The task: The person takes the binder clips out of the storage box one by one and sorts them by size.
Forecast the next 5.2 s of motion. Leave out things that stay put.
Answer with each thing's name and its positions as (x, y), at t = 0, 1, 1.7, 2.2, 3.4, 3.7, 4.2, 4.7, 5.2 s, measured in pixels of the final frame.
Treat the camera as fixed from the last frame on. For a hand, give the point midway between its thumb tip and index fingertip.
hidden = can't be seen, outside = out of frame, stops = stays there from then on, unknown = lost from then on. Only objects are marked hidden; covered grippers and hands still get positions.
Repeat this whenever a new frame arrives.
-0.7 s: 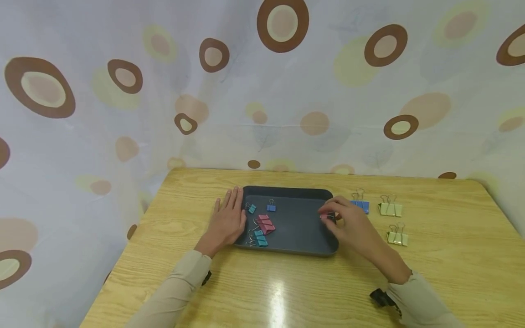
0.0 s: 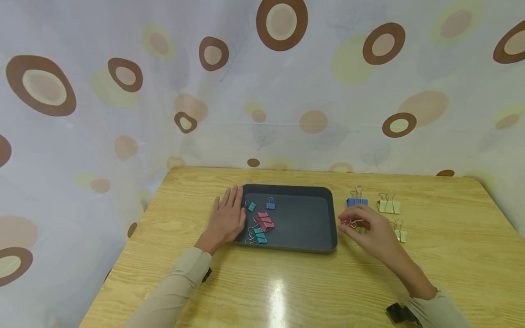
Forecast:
small pink binder clip: (345, 222) (356, 226) (362, 234) (361, 243) (365, 252) stops
right hand: (343, 222) (356, 224) (363, 231) (366, 239) (370, 244) (369, 236) (343, 229) (319, 223) (294, 217)

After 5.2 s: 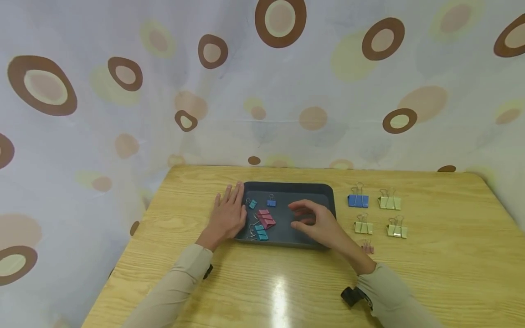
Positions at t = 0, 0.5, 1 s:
right hand: (295, 214) (276, 214) (271, 215)

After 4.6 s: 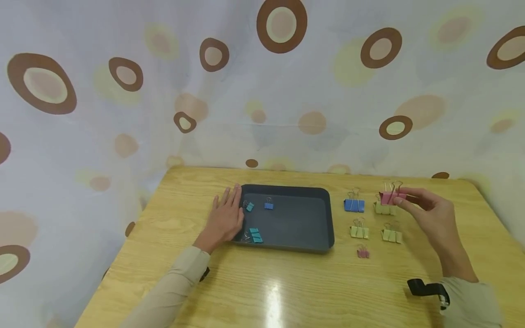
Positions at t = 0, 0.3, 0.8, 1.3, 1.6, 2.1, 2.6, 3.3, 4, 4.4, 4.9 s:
large pink binder clip: (389, 197) (400, 196) (411, 200) (414, 206) (413, 210) stops
right hand: (397, 194) (407, 194) (419, 199) (421, 203) (420, 206) (422, 205) (427, 198) (391, 201) (326, 204) (297, 202) (282, 201)

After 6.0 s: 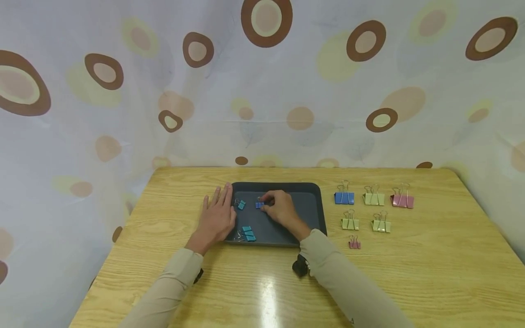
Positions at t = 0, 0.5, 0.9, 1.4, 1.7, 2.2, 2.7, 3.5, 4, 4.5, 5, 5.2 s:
small blue binder clip: (259, 205) (260, 205) (264, 204) (272, 205) (288, 209) (315, 214) (341, 223) (374, 239) (386, 248) stops
right hand: (267, 203) (268, 203) (273, 201) (281, 202) (296, 205) (322, 212) (345, 220) (377, 235) (388, 244) (390, 242) (370, 231) (354, 227)

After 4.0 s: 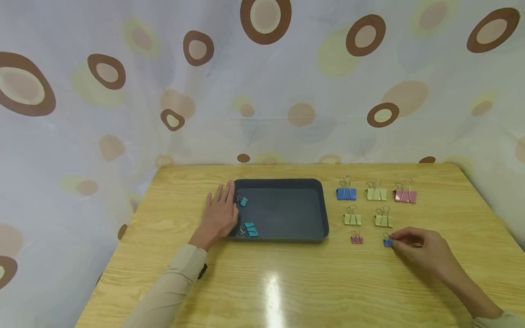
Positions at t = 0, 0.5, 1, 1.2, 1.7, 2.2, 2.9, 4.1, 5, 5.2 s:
medium teal binder clip: (251, 230) (251, 230) (251, 230) (251, 230) (251, 230) (251, 230) (251, 230) (257, 229) (266, 225) (271, 224)
right hand: (391, 239) (393, 236) (372, 226) (356, 222) (320, 215) (285, 216) (260, 223) (259, 228) (273, 222) (277, 220)

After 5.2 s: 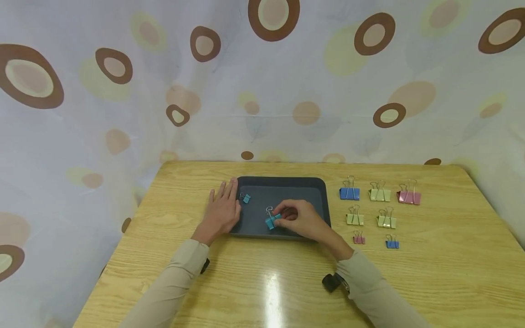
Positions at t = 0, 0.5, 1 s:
medium teal binder clip: (273, 221) (289, 221) (312, 223)
right hand: (280, 217) (296, 217) (318, 219)

